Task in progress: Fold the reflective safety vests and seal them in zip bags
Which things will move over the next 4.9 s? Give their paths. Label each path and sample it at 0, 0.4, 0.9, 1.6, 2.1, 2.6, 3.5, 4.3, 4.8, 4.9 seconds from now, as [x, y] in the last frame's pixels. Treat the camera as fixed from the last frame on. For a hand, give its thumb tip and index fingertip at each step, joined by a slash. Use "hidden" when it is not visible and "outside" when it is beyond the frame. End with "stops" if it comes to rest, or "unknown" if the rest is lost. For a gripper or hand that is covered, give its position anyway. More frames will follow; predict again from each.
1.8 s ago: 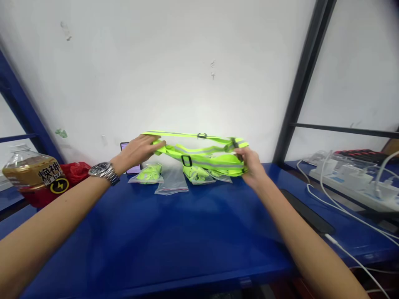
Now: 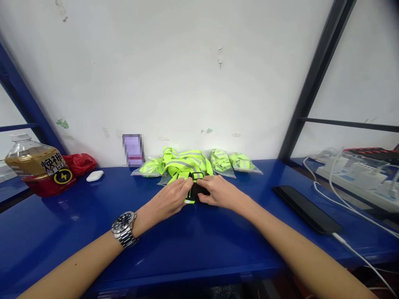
neon yellow reflective strap vest: [186, 170] [185, 169] [184, 168] [185, 168] [186, 169] [186, 170] [186, 172] [190, 166] [193, 163] [194, 164]
left hand: [185, 198]/[197, 182] [193, 199]/[195, 185] [188, 196]/[190, 183] [180, 191]/[180, 175] [183, 195]/[183, 177] [184, 196]/[185, 182] [201, 203]/[202, 195] [195, 160]/[188, 158] [188, 163]/[184, 156] [190, 167]/[185, 158]
right hand: [201, 193]/[200, 191] [199, 193]/[195, 187] [198, 196]/[192, 181] [206, 190]/[199, 168] [204, 194]/[198, 172] [205, 196]/[195, 170] [204, 189]/[200, 171] [201, 182]/[202, 163] [191, 180]/[185, 174] [205, 167]/[197, 164]

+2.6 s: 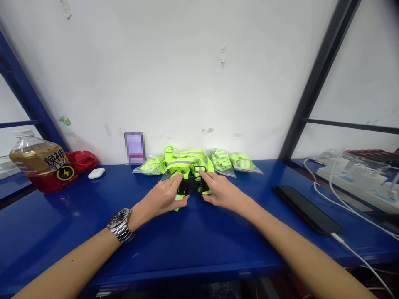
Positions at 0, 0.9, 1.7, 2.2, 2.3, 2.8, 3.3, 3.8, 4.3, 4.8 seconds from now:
neon yellow reflective strap vest: [188, 169] [187, 170] [191, 164] [194, 162] [196, 163] [199, 164] [187, 176] [189, 178] [186, 178] [185, 172]
left hand: [185, 194]/[186, 180] [202, 200]/[203, 194] [196, 158]/[190, 156] [190, 161]/[186, 155] [192, 166]/[187, 157] [187, 173]/[187, 166] [186, 193]/[195, 184] [200, 197]/[200, 192] [194, 197]/[198, 189] unknown
right hand: [206, 194]/[197, 169] [205, 187]/[201, 170] [202, 181]/[203, 162] [193, 179]/[186, 172] [207, 166]/[198, 162] [211, 170]/[211, 167] [208, 197]/[194, 193] [203, 202]/[197, 204] [201, 204]/[196, 204] [186, 206]/[171, 196]

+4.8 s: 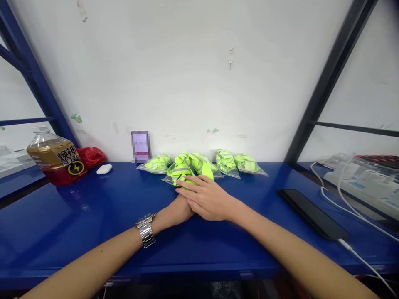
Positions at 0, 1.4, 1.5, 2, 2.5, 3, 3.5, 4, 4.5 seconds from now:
neon yellow reflective strap vest: [190, 170] [193, 175] [193, 176] [194, 183] [196, 182] [194, 181] [192, 180] [194, 188] [195, 189]
right hand: [191, 203]/[176, 193] [198, 201]/[197, 194] [199, 199]/[197, 195] [199, 191]/[201, 190] [201, 193]/[204, 196] [200, 195]/[204, 197] [201, 201]/[201, 196] [201, 195]/[202, 199] [201, 193]/[197, 190]

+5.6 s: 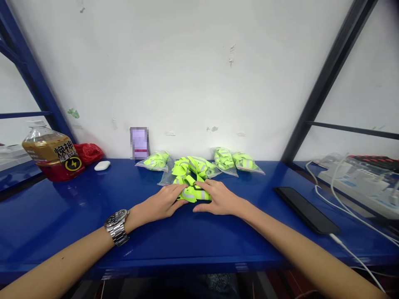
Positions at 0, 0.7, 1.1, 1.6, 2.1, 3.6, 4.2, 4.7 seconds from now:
neon yellow reflective strap vest: [191, 182] [188, 188] [193, 195] [192, 196] [191, 195] [187, 193] [187, 205] [183, 202]
clear plastic zip bag: [166, 177] [166, 177] [174, 168] [179, 163] [175, 170] stops
left hand: [187, 203]/[191, 189] [176, 184]/[179, 180] [171, 185]/[174, 186] [172, 168]/[175, 164] [188, 203]/[188, 192] [182, 207]/[185, 196] [187, 201]/[171, 208] unknown
right hand: [195, 203]/[194, 185] [202, 201]/[197, 190] [207, 209]/[202, 196] [206, 211]/[201, 198] [195, 210]/[201, 208] [192, 212]/[194, 201] [195, 192]/[198, 197] [184, 213]/[183, 185]

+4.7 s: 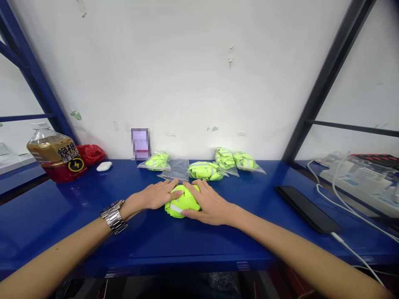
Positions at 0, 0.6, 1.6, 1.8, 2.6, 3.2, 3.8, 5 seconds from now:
neon yellow reflective strap vest: [183, 201] [190, 198] [197, 170] [200, 169] [197, 174] [208, 169] [201, 175] [206, 174]
right hand: [184, 212]/[184, 185] [187, 217]/[185, 187] [194, 182]/[199, 162] [205, 165]/[198, 159] [201, 174]/[198, 166] [205, 172]/[210, 163] [197, 179]/[204, 168] [206, 178]/[209, 168]

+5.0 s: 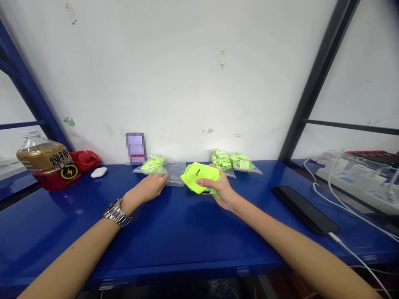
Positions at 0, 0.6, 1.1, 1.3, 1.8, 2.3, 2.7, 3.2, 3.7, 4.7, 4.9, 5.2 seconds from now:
neon yellow reflective strap vest: [199, 178] [203, 171] [200, 174] [202, 174] [201, 177] [200, 180] [200, 184] [200, 183] [199, 183] [202, 177] [201, 176] [199, 176]
clear plastic zip bag: hidden [174, 191] [169, 184] [157, 187] [163, 187] [157, 185] [155, 185] [154, 183] [158, 181] [174, 173] [172, 167] [169, 175]
right hand: [199, 183]/[203, 171] [204, 171]/[207, 164] [200, 175]/[201, 167] [203, 173]/[202, 165] [198, 178]/[200, 169] [197, 187]/[200, 171] [199, 192]/[200, 175] [202, 190]/[200, 174] [201, 189]/[201, 174] [202, 181]/[205, 169] [201, 180]/[206, 169] [194, 183]/[202, 171]

